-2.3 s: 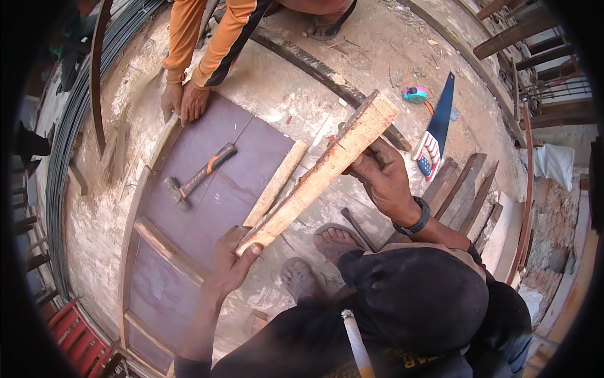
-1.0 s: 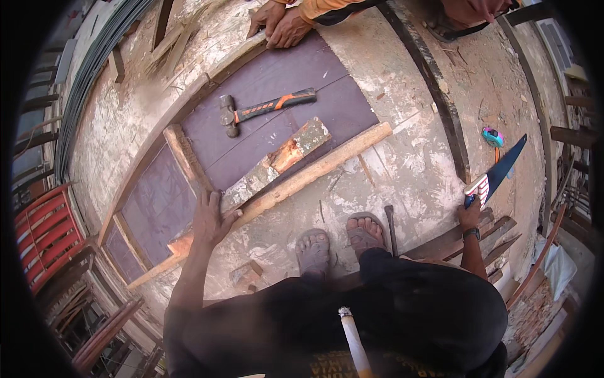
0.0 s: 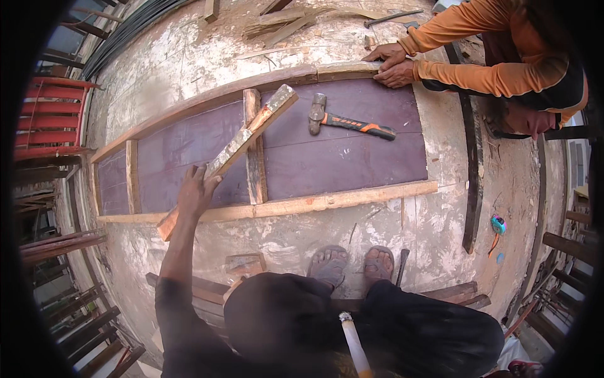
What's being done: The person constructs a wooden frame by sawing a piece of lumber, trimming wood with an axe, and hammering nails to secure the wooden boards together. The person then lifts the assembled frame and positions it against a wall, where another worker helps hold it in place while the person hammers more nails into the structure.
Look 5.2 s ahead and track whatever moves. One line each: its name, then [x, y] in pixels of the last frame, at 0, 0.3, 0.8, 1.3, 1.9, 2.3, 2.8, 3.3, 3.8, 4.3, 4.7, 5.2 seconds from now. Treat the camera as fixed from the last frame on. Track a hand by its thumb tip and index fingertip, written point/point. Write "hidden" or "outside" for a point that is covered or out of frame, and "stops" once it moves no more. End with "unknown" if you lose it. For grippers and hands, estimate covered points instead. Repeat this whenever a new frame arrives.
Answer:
short piece of lumber: [225, 159] [214, 169] [221, 178] [213, 168] [200, 152] [213, 108] [207, 119] [203, 120] [203, 123] stops
hand saw with white handle: hidden hidden [373, 153] [325, 166] [323, 128] [338, 118] [295, 117] [274, 119] [285, 132] [289, 134] [263, 111] [263, 103]
left hand: [219, 178]/[204, 162] [215, 184]/[197, 170] [213, 194]/[205, 194] [212, 180]/[198, 182] [204, 166]/[195, 146] [206, 127]/[203, 112] [209, 125]/[203, 110] [226, 83]/[213, 93] [226, 85]/[218, 90] [227, 92]/[217, 96] [228, 92]/[217, 99] [231, 94]/[220, 100]
right hand: [499, 302]/[493, 300] [508, 289]/[506, 276] [412, 265]/[427, 252] [371, 265]/[388, 253] [365, 224]/[377, 223] [373, 215]/[383, 213] [335, 197]/[348, 190] [316, 182]/[328, 180] [327, 204]/[339, 195] [337, 202]/[342, 202] [315, 176]/[321, 178] [318, 172]/[318, 168]

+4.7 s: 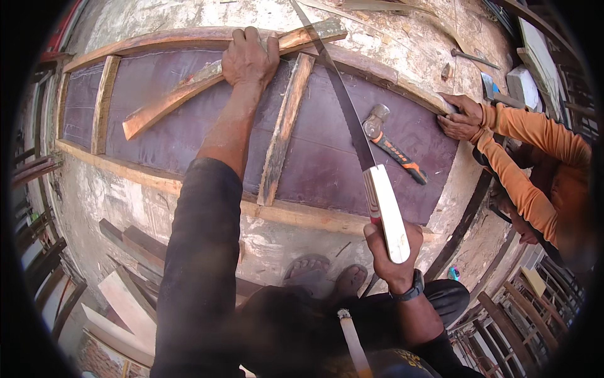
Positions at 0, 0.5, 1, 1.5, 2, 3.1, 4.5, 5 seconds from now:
short piece of lumber: [225, 69] [226, 69] [229, 61] [236, 60] [220, 74] [241, 58] [219, 74] [221, 73]
hand saw with white handle: [357, 132] [360, 123] [334, 87] [335, 14] [330, 84] [344, 23] [333, 84] [362, 143]
left hand: [275, 36]/[254, 37] [278, 41]/[258, 41] [284, 40]/[264, 39] [287, 34]/[268, 32] [273, 50]/[254, 49] [297, 36]/[279, 34] [271, 45]/[253, 46] [275, 49]/[256, 50]
right hand: [367, 227]/[372, 230] [377, 230]/[377, 224] [348, 200]/[353, 198] [345, 114]/[357, 125] [348, 191]/[351, 189] [362, 101]/[371, 114] [353, 191]/[364, 196] [384, 269]/[383, 259]

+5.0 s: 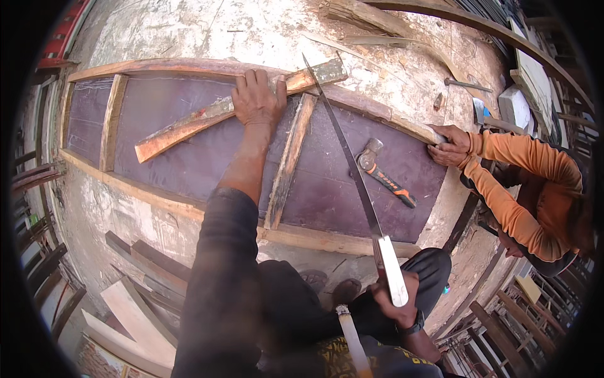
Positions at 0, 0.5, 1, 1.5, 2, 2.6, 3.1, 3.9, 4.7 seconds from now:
short piece of lumber: [232, 105] [236, 102] [235, 103] [241, 99] [224, 105] [216, 110] [209, 103] [315, 237] [347, 265]
hand saw with white handle: [359, 181] [360, 182] [351, 143] [348, 118] [344, 142] [455, 179] [416, 296] [424, 326] [424, 326]
left hand: [282, 84]/[265, 84] [285, 77]/[267, 76] [285, 79]/[267, 76] [291, 75]/[274, 73] [283, 78]/[266, 77] [280, 77]/[258, 73] [251, 85]/[232, 57] [318, 209]/[326, 171] [329, 280]/[310, 264]
right hand: [375, 285]/[375, 277] [375, 275]/[377, 269] [368, 227]/[374, 228] [361, 205]/[368, 210] [357, 233]/[363, 232] [459, 288]/[465, 282] [364, 343]/[370, 340] [393, 294]/[402, 289] [386, 295]/[391, 285]

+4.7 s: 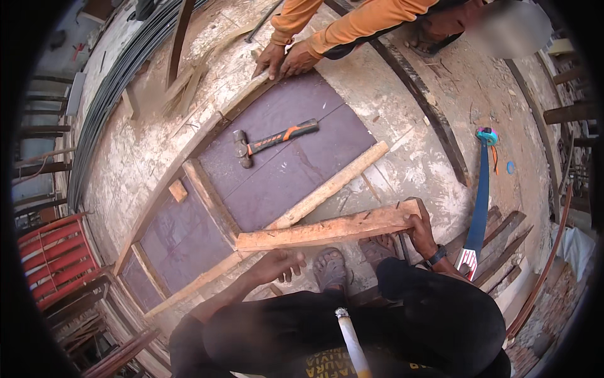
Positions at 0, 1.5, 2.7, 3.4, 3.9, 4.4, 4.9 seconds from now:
short piece of lumber: [332, 230] [249, 258] [255, 282] [256, 264] [261, 265] [259, 265] [264, 280]
axe with wooden handle: [223, 41] [223, 41] [205, 66] [233, 263] [193, 276] [167, 288] [196, 285]
left hand: [299, 256]/[300, 256] [256, 285]/[252, 275] [272, 292]/[264, 292] [276, 278]/[267, 287] [282, 283]/[273, 289] [280, 283]/[271, 288] [285, 295]/[275, 299]
right hand: [408, 215]/[405, 201] [298, 27]/[301, 21] [227, 50]/[229, 39] [268, 246]/[270, 236] [235, 238]/[225, 225] [216, 239]/[203, 224] [240, 248]/[229, 236]

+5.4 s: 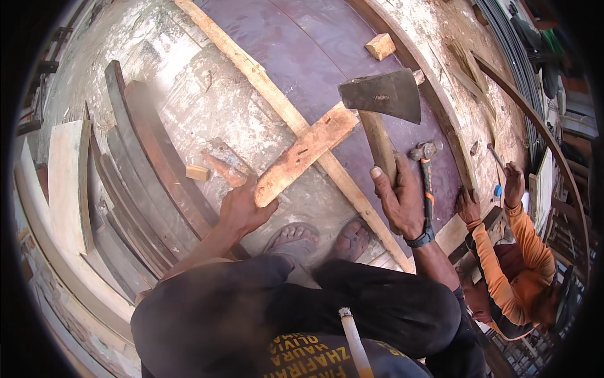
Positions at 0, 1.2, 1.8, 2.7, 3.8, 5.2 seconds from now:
short piece of lumber: [294, 163] [293, 160] [295, 163] [292, 161] [290, 160] [283, 155]
axe with wooden handle: [378, 137] [435, 100] [367, 122] [439, 89] [369, 131] [391, 96]
left hand: [276, 201]/[256, 177] [275, 198]/[255, 177] [273, 190]/[255, 169] [272, 197]/[254, 175] [271, 198]/[255, 172] [261, 195]/[244, 175]
right hand: [373, 169]/[379, 156] [394, 147]/[404, 140] [379, 156]/[392, 143] [414, 133]/[417, 126] [369, 156]/[383, 151] [372, 151]/[383, 142]

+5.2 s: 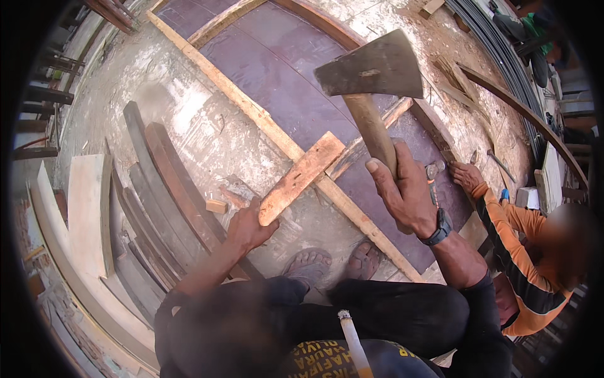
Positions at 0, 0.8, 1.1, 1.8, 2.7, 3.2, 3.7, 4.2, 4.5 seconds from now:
short piece of lumber: [293, 185] [290, 183] [293, 182] [293, 181] [310, 151] [308, 153] [299, 151] [304, 151] [311, 153]
axe with wooden handle: [372, 123] [367, 121] [342, 152] [350, 156] [422, 120] [350, 162] [339, 136] [401, 114] [360, 140]
left hand: [276, 222]/[259, 204] [275, 229]/[260, 208] [274, 218]/[260, 198] [278, 215]/[262, 196] [297, 190]/[276, 174] [296, 189]/[275, 169] [292, 188]/[277, 170] [290, 190]/[270, 171] [296, 189]/[275, 168]
right hand: [366, 173]/[376, 164] [364, 163]/[377, 160] [355, 178]/[367, 169] [364, 175]/[375, 170] [386, 160]/[387, 154] [362, 174]/[374, 168] [355, 169]/[362, 162] [369, 161]/[378, 152] [357, 173]/[368, 163]

